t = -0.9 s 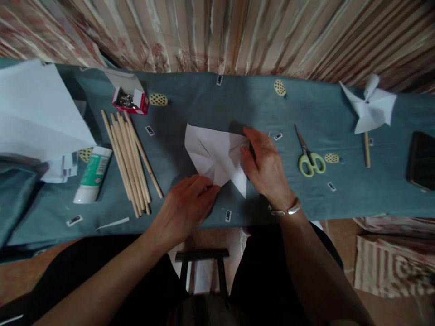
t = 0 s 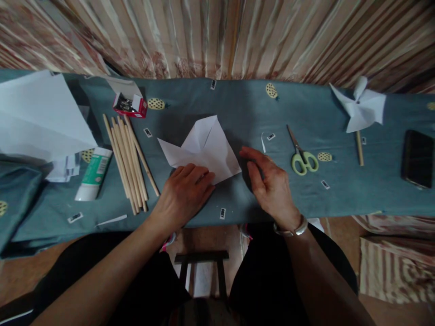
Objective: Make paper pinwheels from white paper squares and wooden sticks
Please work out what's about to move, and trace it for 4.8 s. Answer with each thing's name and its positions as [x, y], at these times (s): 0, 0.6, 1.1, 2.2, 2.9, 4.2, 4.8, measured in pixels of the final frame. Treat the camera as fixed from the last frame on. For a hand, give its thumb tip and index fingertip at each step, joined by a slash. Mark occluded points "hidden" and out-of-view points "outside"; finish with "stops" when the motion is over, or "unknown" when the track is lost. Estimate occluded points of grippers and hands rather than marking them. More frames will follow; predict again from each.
white paper pinwheel without a stick: [204, 156] [212, 168] [214, 168] [209, 166] stops
left hand: [212, 184]/[213, 180] [211, 200]/[213, 201] [215, 205]/[216, 204] [213, 207]/[220, 197] [214, 203]/[219, 195] stops
right hand: [252, 164]/[240, 149] [246, 192]/[230, 176] [230, 182]/[225, 183] [224, 180]/[222, 178] [234, 183]/[223, 176] [225, 178]/[223, 181] [223, 177]/[217, 177]

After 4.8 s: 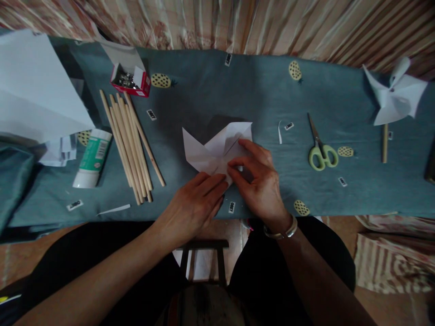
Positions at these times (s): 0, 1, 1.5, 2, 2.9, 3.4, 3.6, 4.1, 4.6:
white paper pinwheel without a stick: [219, 156] [222, 156] [224, 157] [228, 157] stops
left hand: [223, 197]/[231, 186] [226, 196]/[230, 183] [213, 190]/[221, 183] [226, 184]/[230, 174] [230, 189]/[226, 191] [228, 194]/[225, 196] stops
right hand: [234, 169]/[227, 168] [258, 149]/[246, 126] [255, 139]/[254, 116] [261, 171]/[260, 161] [265, 180]/[254, 171] [249, 180]/[248, 179] [243, 174]/[240, 173] [240, 169]/[239, 171] [239, 166]/[236, 168]

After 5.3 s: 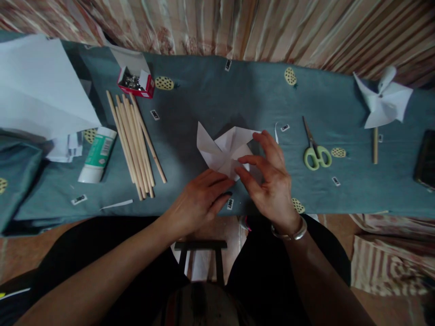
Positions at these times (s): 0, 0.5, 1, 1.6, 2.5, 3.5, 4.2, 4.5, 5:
white paper pinwheel without a stick: [226, 155] [228, 157] [228, 155] [227, 156] [226, 154] [221, 154] [224, 159] [219, 161] [218, 162]
left hand: [230, 196]/[237, 185] [228, 191]/[236, 183] [229, 189]/[236, 182] [227, 188]/[236, 183] [225, 186]/[233, 183] [195, 158]/[196, 140] [206, 150]/[220, 149] [204, 154]/[217, 152] [208, 159]/[213, 160]
right hand: [241, 169]/[237, 163] [239, 176]/[230, 171] [239, 176]/[231, 172] [240, 173]/[225, 164] [235, 171]/[219, 161] [232, 180]/[220, 160] [237, 174]/[224, 160] [213, 192]/[223, 160] [202, 204]/[217, 164]

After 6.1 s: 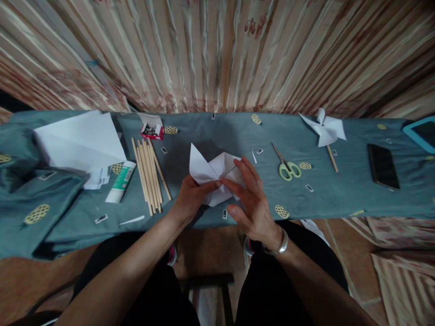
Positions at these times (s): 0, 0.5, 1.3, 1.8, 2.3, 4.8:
white paper pinwheel without a stick: [217, 179] [220, 179] [224, 184] [223, 183] [221, 183] [9, 118]
left hand: [224, 183]/[220, 175] [223, 183]/[219, 174] [227, 188]/[224, 181] [227, 188]/[222, 182] [226, 187]/[223, 180] [20, 124]/[2, 119]
right hand: [227, 209]/[220, 179] [242, 178]/[243, 163] [227, 188]/[229, 191] [224, 188]/[228, 195] [223, 189]/[227, 193] [146, 130]/[141, 123]

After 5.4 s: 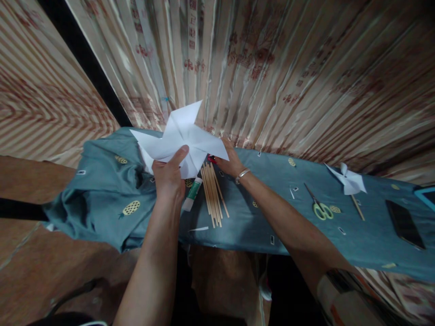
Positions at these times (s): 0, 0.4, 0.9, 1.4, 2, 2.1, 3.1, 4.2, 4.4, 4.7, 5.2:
white paper pinwheel without a stick: [184, 142] [188, 143] [199, 145] [262, 174] [270, 179] [271, 180] [272, 182] [286, 198] stops
metal thumbtack: hidden hidden [244, 172] [277, 212] hidden hidden [296, 214] [292, 201] stops
left hand: [191, 146]/[177, 137] [194, 147]/[182, 143] [206, 148]/[195, 142] [267, 176]/[259, 171] [276, 183]/[267, 177] [277, 184]/[267, 178] [278, 186]/[268, 180] [292, 202]/[285, 196] [295, 202]/[286, 196] [293, 203]/[286, 197] [292, 205]/[285, 199]
right hand: [214, 153]/[209, 150] [218, 152]/[215, 152] [246, 172]/[245, 175] [280, 214]/[278, 215] [281, 213]/[274, 213] [280, 213]/[274, 213] [301, 217]/[296, 216] [296, 207]/[292, 207] stops

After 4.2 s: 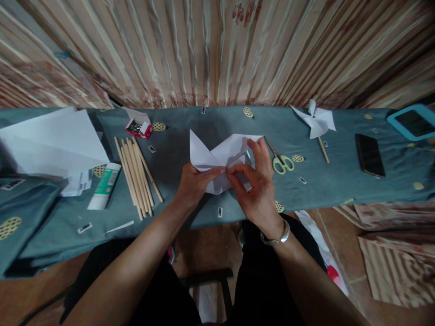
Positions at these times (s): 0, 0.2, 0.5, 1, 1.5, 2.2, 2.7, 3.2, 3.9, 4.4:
white paper pinwheel without a stick: [222, 166] [223, 166] [222, 166] [222, 168] [223, 170] [224, 171] [223, 170] [223, 171] [225, 174] [225, 174]
metal thumbtack: [227, 169] [227, 169] [227, 170] [227, 172] [227, 175] [228, 175] [227, 175] [226, 175] stops
left hand: [227, 170]/[222, 163] [228, 170]/[223, 164] [227, 171]/[223, 165] [226, 174]/[222, 167] [227, 177]/[222, 168] [229, 180]/[222, 172] [227, 178]/[222, 169] [226, 178]/[221, 170] [224, 181]/[220, 172] [223, 180]/[219, 174]
right hand: [233, 175]/[228, 176] [233, 175]/[228, 176] [233, 176]/[228, 177] [233, 178]/[228, 179] [233, 179]/[228, 181] [233, 178]/[230, 180] [232, 176]/[242, 161] [228, 177]/[230, 172] [226, 181]/[229, 179] [224, 182]/[225, 178]

